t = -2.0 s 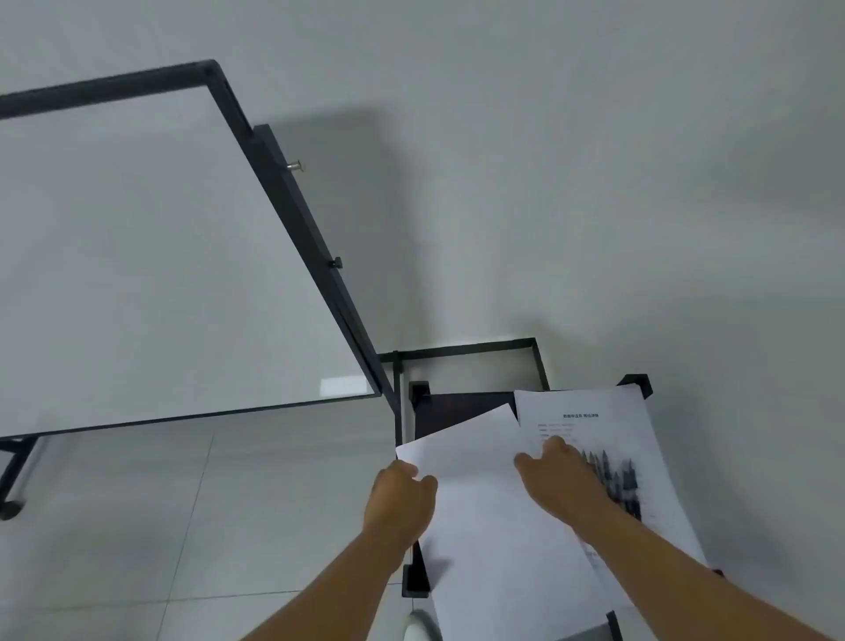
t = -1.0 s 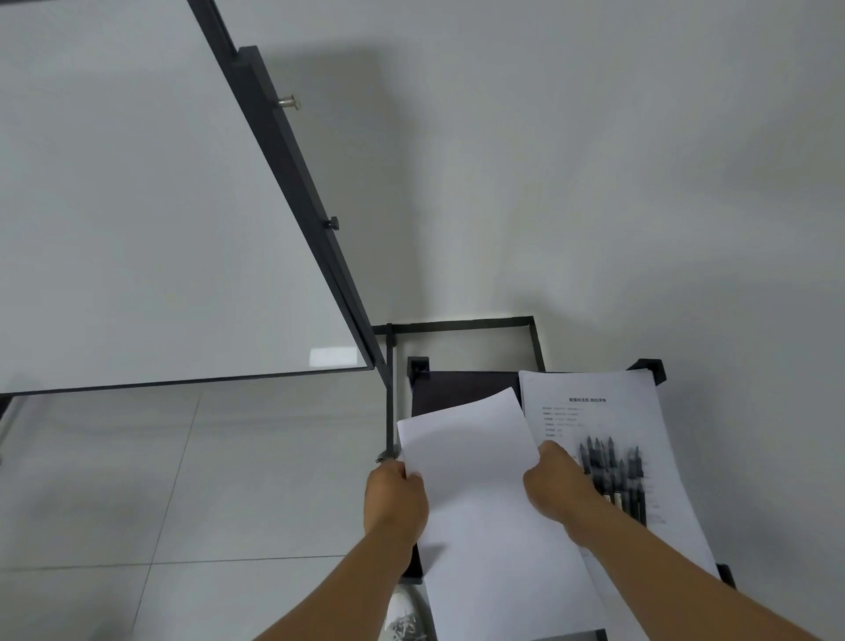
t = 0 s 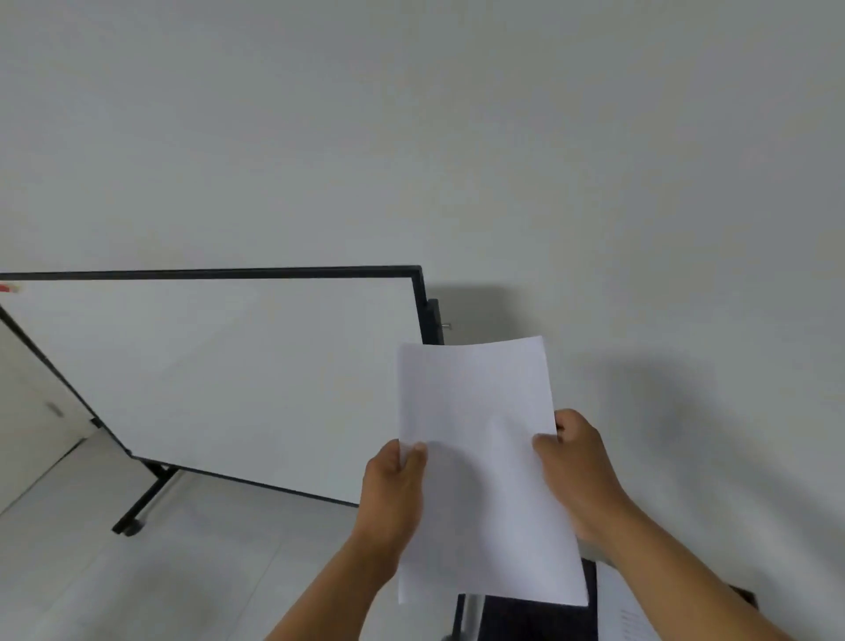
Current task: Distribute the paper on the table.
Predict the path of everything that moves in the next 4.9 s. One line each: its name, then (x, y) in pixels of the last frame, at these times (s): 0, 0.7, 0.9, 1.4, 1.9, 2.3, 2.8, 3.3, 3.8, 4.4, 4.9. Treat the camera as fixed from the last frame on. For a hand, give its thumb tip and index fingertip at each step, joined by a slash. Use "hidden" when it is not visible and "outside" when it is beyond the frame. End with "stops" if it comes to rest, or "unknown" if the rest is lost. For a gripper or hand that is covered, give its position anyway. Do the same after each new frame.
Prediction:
stack of white paper: (483, 469) outside outside outside outside outside outside outside hidden hidden outside
left hand: (416, 446)/(418, 480) outside outside outside outside outside outside unknown
right hand: (546, 445)/(535, 432) outside/(50, 331) outside outside outside outside outside outside unknown

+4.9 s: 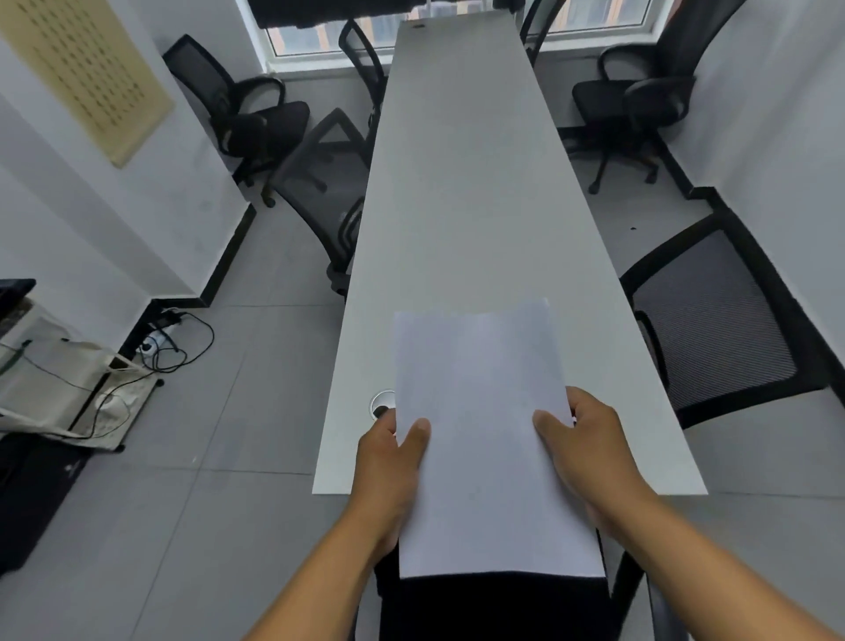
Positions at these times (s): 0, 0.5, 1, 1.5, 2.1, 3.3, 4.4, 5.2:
stack of white paper: (486, 440) (483, 456) (487, 463) (454, 447) (452, 443) (309, 437) outside (192, 129)
white paper sheet: hidden hidden (516, 451) (566, 440) (572, 439) (537, 399) stops
left hand: (420, 419)/(436, 408) (414, 434)/(437, 430) (424, 447)/(446, 444) (394, 427)/(413, 420) (390, 421)/(410, 416) (202, 417)/(238, 399) outside (161, 97)/(179, 113)
right hand: (540, 411)/(529, 400) (536, 429)/(546, 425) (546, 429)/(550, 425) (591, 419)/(607, 411) (597, 419)/(624, 407) (387, 406)/(363, 391) (22, 260)/outside (227, 125)/(212, 108)

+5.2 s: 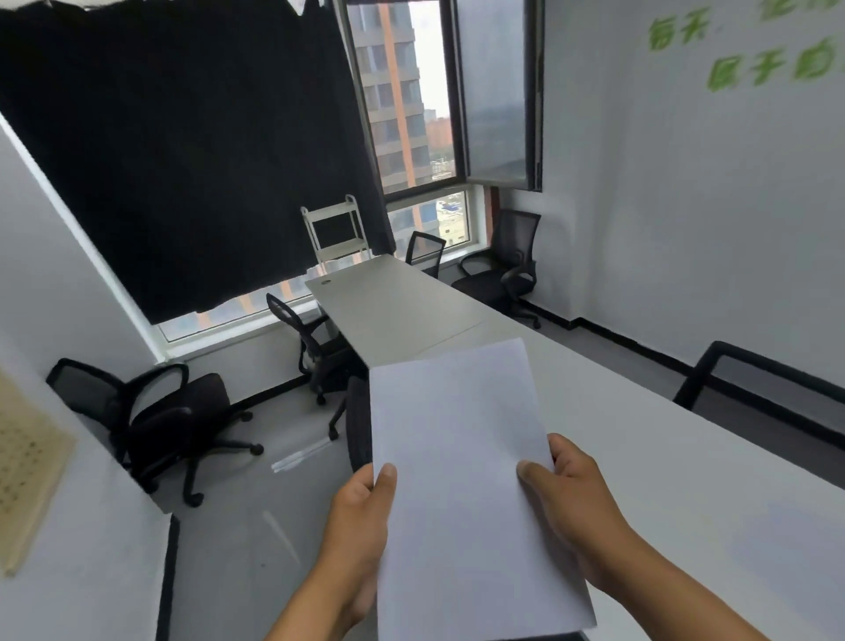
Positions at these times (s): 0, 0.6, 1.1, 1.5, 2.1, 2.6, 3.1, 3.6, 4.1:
stack of white paper: (469, 492) (537, 421) (563, 448) (559, 453) (538, 471) (527, 460) (529, 454) (532, 462) (532, 428)
white paper sheet: hidden hidden hidden hidden (575, 536) (608, 589) (612, 598) (621, 602) (652, 612)
left hand: (389, 471)/(412, 478) (495, 397)/(508, 401) (531, 419)/(543, 422) (538, 426)/(546, 427) (518, 437)/(531, 443) (510, 427)/(522, 433) (509, 419)/(521, 425) (511, 424)/(522, 431) (505, 397)/(517, 403)
right hand: (523, 470)/(513, 460) (590, 425)/(584, 417) (609, 461)/(602, 455) (597, 475)/(597, 466) (601, 512)/(602, 513) (628, 561)/(631, 564) (645, 587)/(654, 585) (648, 588)/(684, 608) (585, 433)/(576, 442)

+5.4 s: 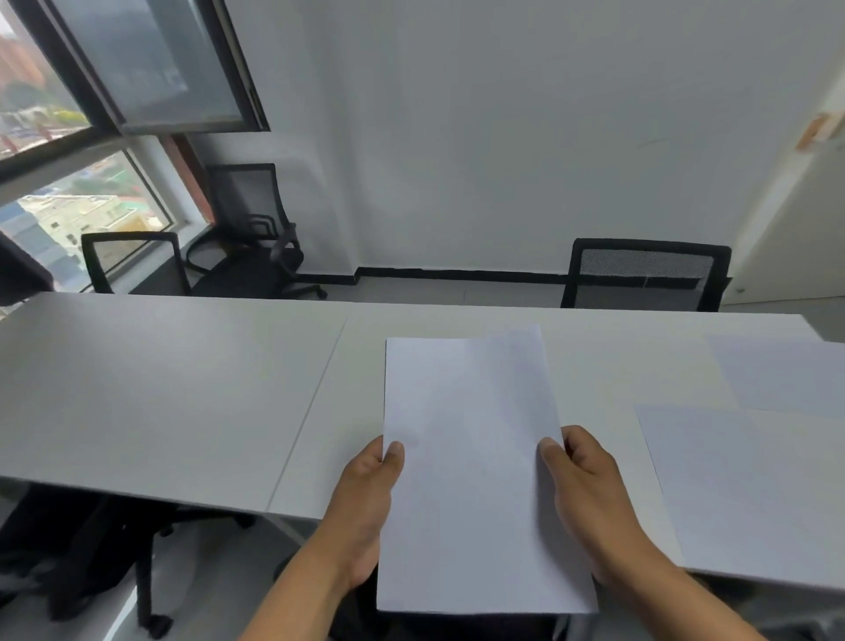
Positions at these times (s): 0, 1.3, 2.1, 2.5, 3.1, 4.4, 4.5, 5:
stack of white paper: (473, 472) (439, 462) (404, 447) (405, 448) (418, 450) (318, 445) (282, 456) (111, 507)
white paper sheet: hidden (466, 474) (507, 472) (507, 474) (513, 477) (500, 471) stops
left hand: (395, 441)/(422, 437) (391, 442)/(408, 441) (358, 428)/(373, 430) (358, 426)/(372, 429) (371, 428)/(386, 431) (242, 430)/(273, 423) (205, 441)/(238, 431) (32, 490)/(68, 486)
right hand: (547, 441)/(548, 464) (509, 453)/(509, 465) (543, 461)/(541, 472) (542, 463)/(541, 474) (537, 462)/(553, 459) (372, 428)/(381, 439) (340, 436)/(344, 451) (168, 488)/(190, 496)

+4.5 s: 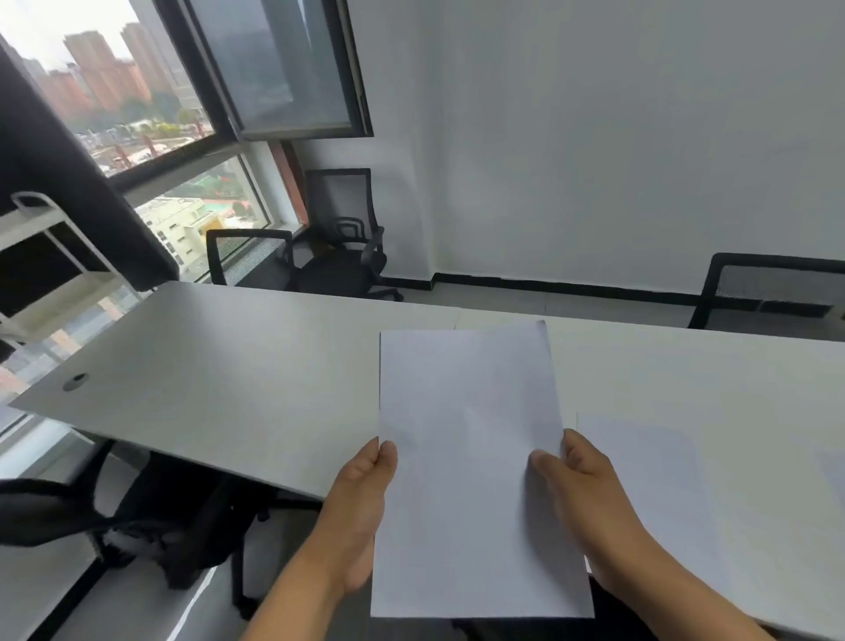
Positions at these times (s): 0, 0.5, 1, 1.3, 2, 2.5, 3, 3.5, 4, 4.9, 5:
stack of white paper: (471, 469) (308, 501) (341, 464) (377, 436) (378, 439) (350, 441) (332, 420) (337, 426) (353, 432) (312, 390) (298, 381)
white paper sheet: hidden hidden hidden hidden (403, 466) (414, 478) (440, 484) (456, 485) (466, 486) (462, 470) (462, 470)
left hand: (390, 443)/(420, 436) (235, 473)/(264, 473) (289, 438)/(285, 461) (326, 414)/(349, 413) (335, 411)/(353, 414) (324, 418)/(340, 421) (296, 399)/(310, 401) (296, 398)/(309, 402) (315, 403)/(330, 407) (267, 369)/(286, 373) (249, 363)/(269, 366)
right hand: (534, 455)/(541, 473) (369, 490)/(383, 500) (401, 455)/(404, 470) (427, 433)/(427, 443) (426, 442)/(430, 442) (446, 450)/(450, 460) (468, 460)/(466, 470) (476, 464)/(474, 472) (471, 462)/(480, 473) (357, 379)/(373, 399) (342, 371)/(357, 392)

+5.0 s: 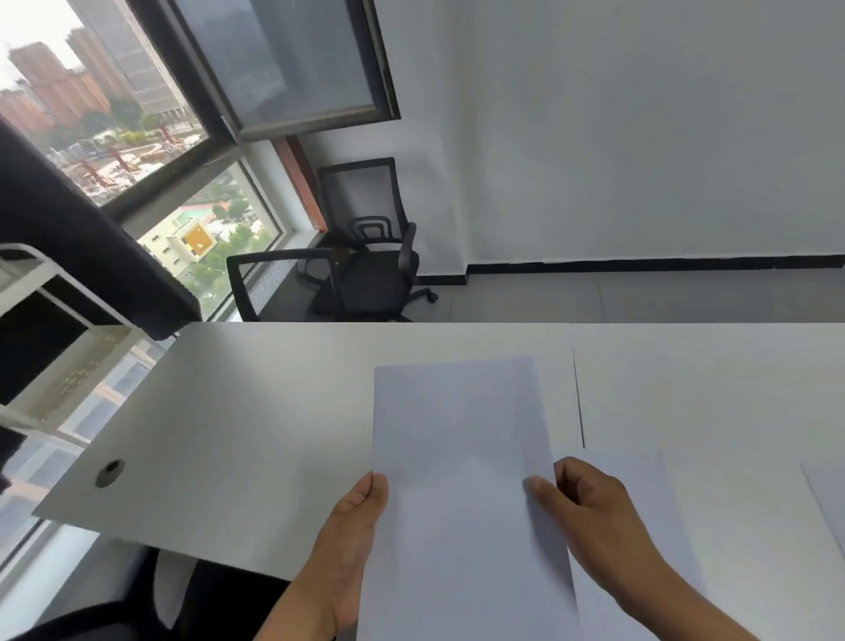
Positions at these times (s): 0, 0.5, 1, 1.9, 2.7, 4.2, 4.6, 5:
stack of white paper: (465, 502) (317, 490) (280, 501) (273, 502) (236, 511) (274, 501) (292, 503) (310, 507)
white paper sheet: hidden hidden hidden (322, 507) (346, 520) hidden hidden hidden
left hand: (383, 480)/(407, 477) (253, 465)/(275, 458) (235, 477)/(253, 479) (234, 483)/(235, 480) (179, 482)/(193, 478) (237, 470)/(259, 469) (249, 470)/(273, 471) (266, 469)/(290, 470)
right hand: (532, 482)/(561, 512) (375, 475)/(396, 502) (329, 486)/(337, 512) (363, 493)/(365, 509) (380, 505)/(379, 520) (318, 467)/(339, 505) (342, 482)/(346, 512) (361, 491)/(370, 517)

